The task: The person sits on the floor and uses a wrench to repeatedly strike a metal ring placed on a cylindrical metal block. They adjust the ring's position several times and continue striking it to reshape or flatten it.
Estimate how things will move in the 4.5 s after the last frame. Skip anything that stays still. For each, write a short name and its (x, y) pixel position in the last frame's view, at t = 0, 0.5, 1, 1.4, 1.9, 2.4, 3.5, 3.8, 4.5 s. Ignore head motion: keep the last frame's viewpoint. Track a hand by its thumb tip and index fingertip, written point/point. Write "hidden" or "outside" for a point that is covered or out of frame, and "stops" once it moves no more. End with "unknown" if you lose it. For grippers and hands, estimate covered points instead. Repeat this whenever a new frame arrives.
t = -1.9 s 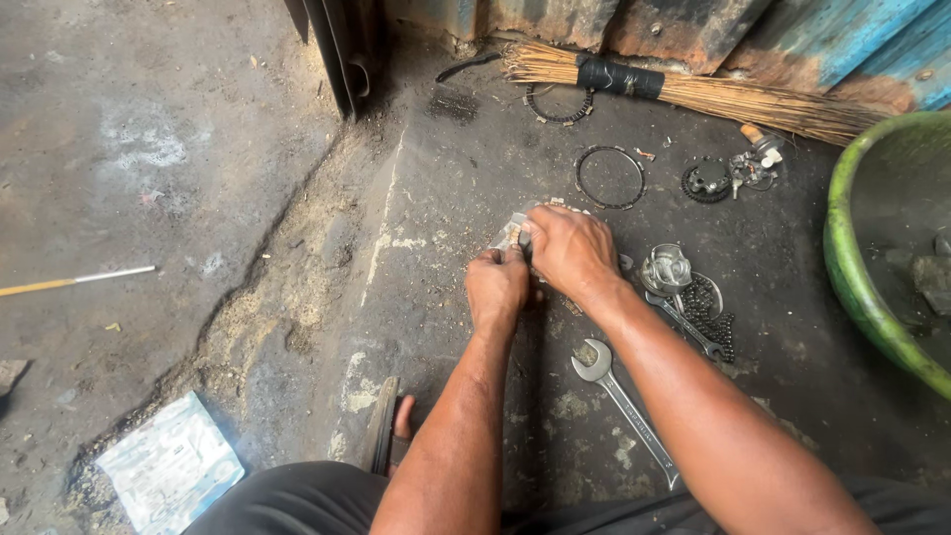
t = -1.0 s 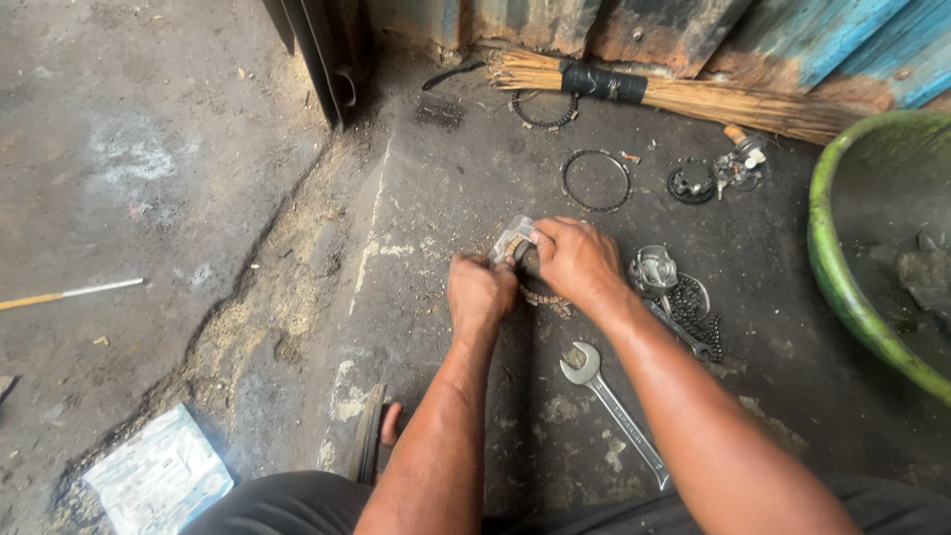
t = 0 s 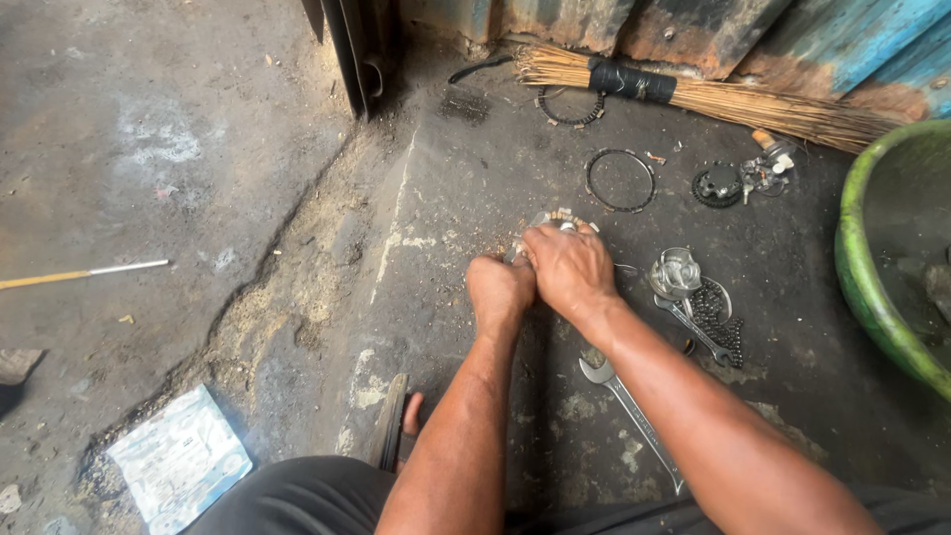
flat metal scraper blade: (580, 251) (598, 249) (594, 254) (585, 251) (599, 251) (587, 252) (585, 253) (591, 250) (597, 242)
right hand: (541, 240)/(538, 240) (554, 223)/(554, 212) (549, 233)/(543, 237) (534, 242)/(526, 233) (553, 237)/(541, 229) (544, 243)/(531, 235) (544, 242)/(532, 235) (545, 245)/(534, 232) (547, 233)/(528, 227)

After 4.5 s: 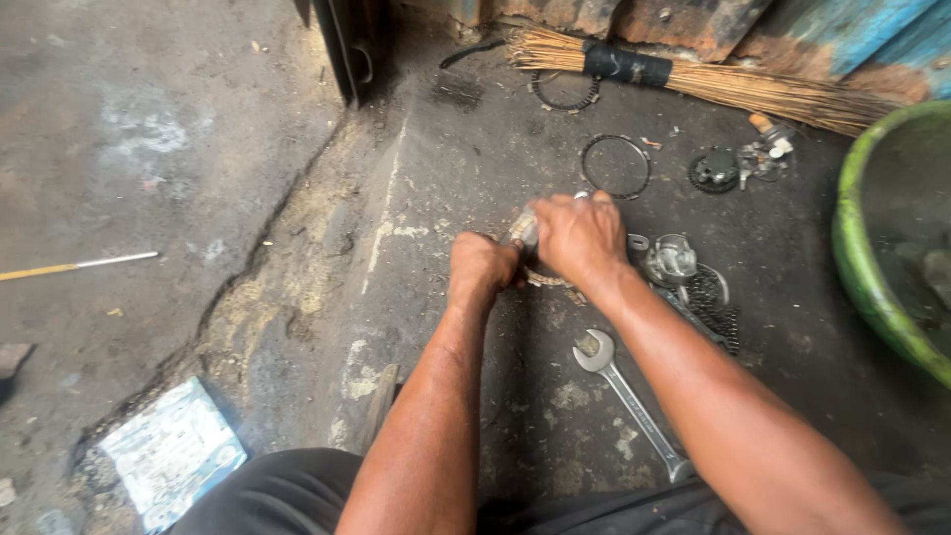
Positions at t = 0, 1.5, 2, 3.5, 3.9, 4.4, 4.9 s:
flat metal scraper blade: (593, 230) (576, 247) (574, 247) (587, 241) stops
left hand: (522, 246)/(515, 269) (522, 242)/(505, 257) (520, 244)/(502, 259) (528, 247)/(542, 269) stops
right hand: (542, 222)/(523, 216) (528, 230)/(531, 216) (530, 227)/(532, 213) (548, 221)/(553, 215) (540, 227)/(544, 227) (548, 219)/(549, 221) (543, 218)/(551, 213)

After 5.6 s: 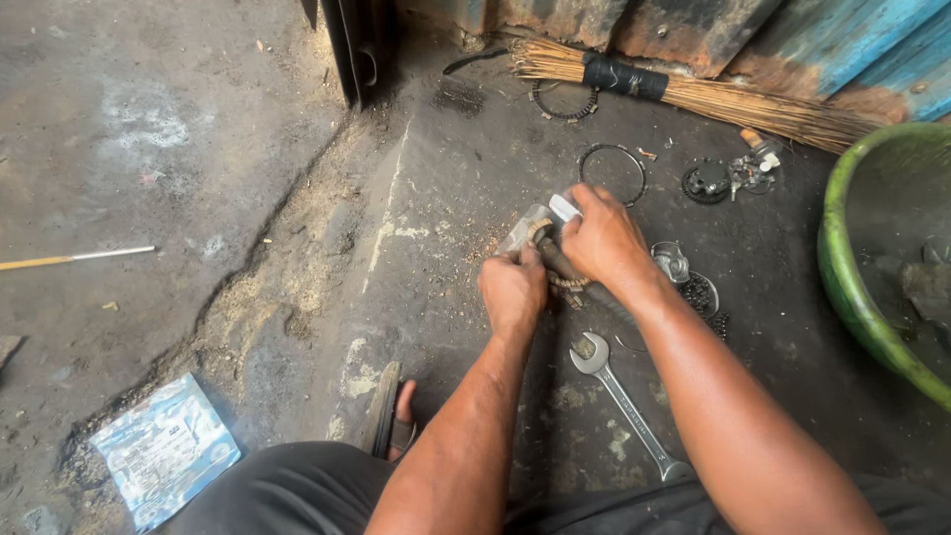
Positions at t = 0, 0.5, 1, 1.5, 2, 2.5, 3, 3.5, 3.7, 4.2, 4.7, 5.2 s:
toothed metal clutch ring: (568, 250) (565, 251) (565, 251) (541, 249) (496, 241) stops
large open-ended wrench: (632, 413) (632, 413) (632, 413) (632, 413) (632, 413) (632, 413) (632, 413) (632, 413) (631, 414) (592, 272) (587, 270) (584, 274)
flat metal scraper blade: (582, 224) (578, 228) (575, 232) (598, 187) (568, 226) (572, 225) (571, 225) (597, 257) stops
left hand: (529, 243)/(530, 262) (524, 248)/(531, 268) (528, 247)/(545, 273) (497, 211)/(489, 221) (514, 198)/(492, 168) (518, 258)/(517, 192) (521, 212)/(494, 214) (515, 208)/(479, 217) (514, 205)/(481, 215) stops
right hand: (577, 215)/(575, 189) (559, 223)/(565, 212) (564, 233)/(570, 220) (590, 190)/(587, 181) (530, 234)/(542, 218) (532, 232)/(542, 219) (532, 234)/(543, 221) (604, 344)/(622, 335) (625, 425)/(631, 399) (579, 265)/(581, 246) (579, 278)/(576, 245) (583, 289)/(577, 244)

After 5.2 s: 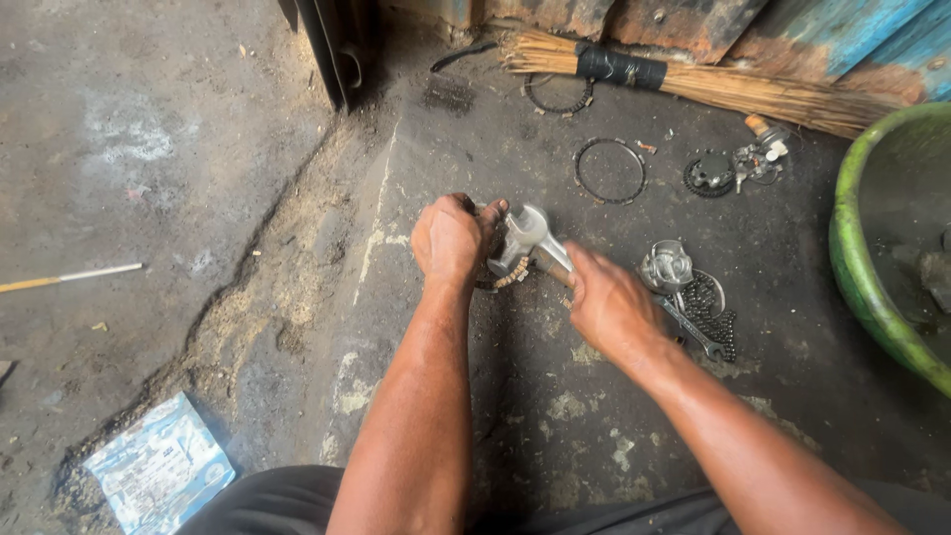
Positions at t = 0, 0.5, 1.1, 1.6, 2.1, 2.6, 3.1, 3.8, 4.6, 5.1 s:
large open-ended wrench: (582, 276) (585, 267) (582, 272) (586, 269) (606, 232) (595, 250) (594, 256) (599, 255) (632, 219) (602, 241)
left hand: (504, 205)/(473, 220) (503, 208)/(471, 223) (503, 204)/(473, 222) (506, 207)/(471, 219) (514, 201)/(490, 193) (519, 209)/(496, 197) (516, 206)/(495, 192) (521, 209)/(493, 195) (513, 208)/(494, 194) (515, 196)/(498, 182)
right hand: (584, 289)/(577, 242) (591, 275)/(589, 244) (579, 274)/(575, 240) (582, 269)/(576, 240) (580, 224)/(584, 200) (587, 253)/(584, 242) (584, 245)/(582, 226) (591, 254)/(583, 246) (616, 209)/(621, 182) (595, 233)/(581, 219)

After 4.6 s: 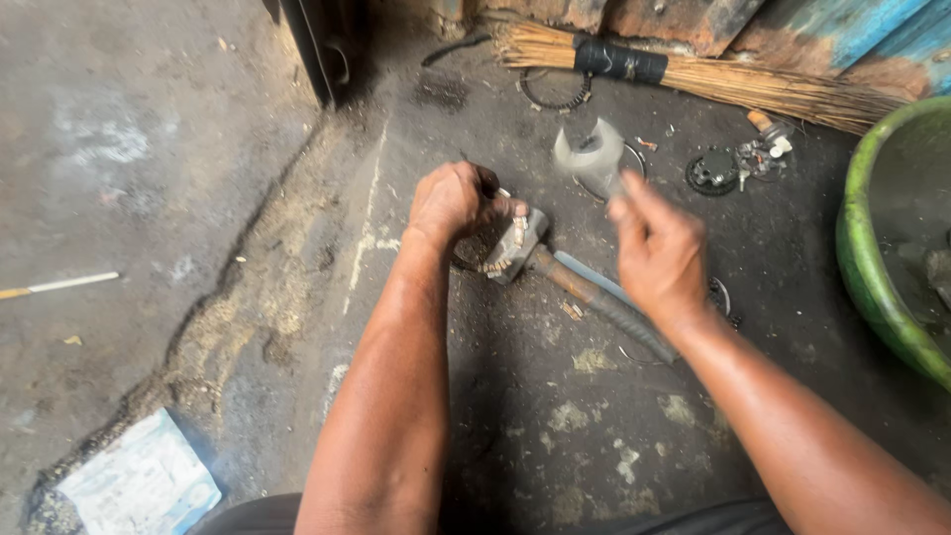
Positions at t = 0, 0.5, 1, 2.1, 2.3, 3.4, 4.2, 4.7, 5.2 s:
toothed metal clutch ring: (486, 232) (483, 232) (485, 232) (476, 236) (483, 245) (478, 251) (482, 239) stops
large open-ended wrench: (635, 220) (603, 243) (595, 269) (635, 260) (641, 346) (585, 396) stops
flat metal scraper blade: (593, 276) (593, 276) (593, 276) (593, 276) (593, 276) (582, 254) (556, 245) (551, 250) (563, 271)
left hand: (509, 207)/(489, 193) (511, 195)/(493, 181) (513, 208)/(487, 195) (501, 193)/(481, 199) (487, 194)/(481, 208) (509, 222)/(486, 218) (519, 213)/(492, 202) stops
right hand: (617, 209)/(621, 181) (594, 233)/(580, 219) (584, 256)/(577, 232) (601, 263)/(610, 253) (603, 350)/(624, 355) (551, 250)/(551, 225) (540, 233)/(547, 230) (536, 248)/(543, 247) (549, 260)/(532, 279)

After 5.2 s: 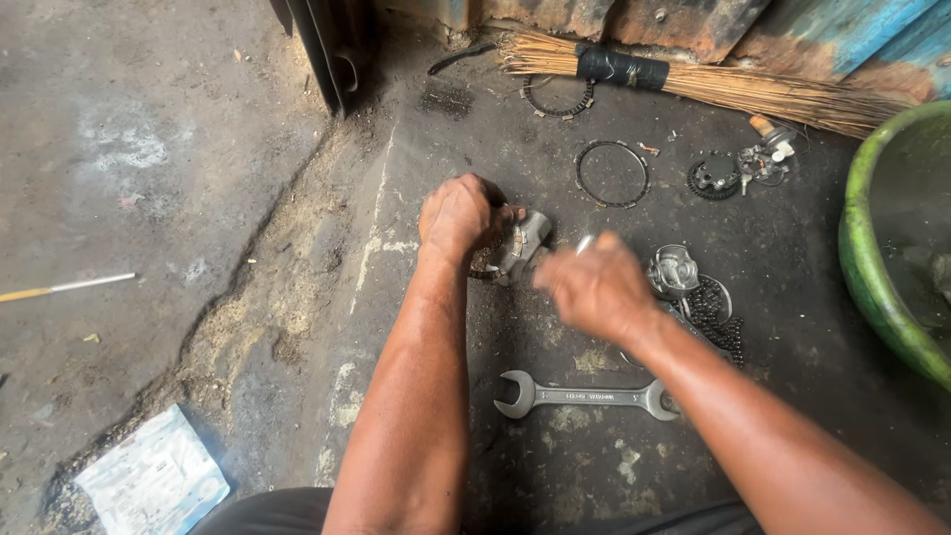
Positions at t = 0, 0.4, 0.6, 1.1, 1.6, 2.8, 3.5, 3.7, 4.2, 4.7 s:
flat metal scraper blade: (562, 270) (557, 257) (561, 309) (559, 259) (541, 295) (553, 253) stops
left hand: (522, 212)/(502, 206) (521, 211)/(497, 206) (520, 206)/(498, 198) (521, 206)/(499, 204) (521, 209)/(491, 200) (468, 207)/(463, 201) (486, 310)/(470, 187) (498, 304)/(481, 194) (504, 303)/(500, 206) (503, 283)/(509, 201)
right hand: (553, 263)/(536, 282) (543, 256)/(542, 258) (536, 310)/(540, 317) (541, 255)/(542, 262) (517, 300)/(528, 281) (533, 252)/(541, 242) (523, 253)/(525, 233) (523, 254)/(525, 235) (537, 256)/(531, 241) (550, 251)/(545, 240)

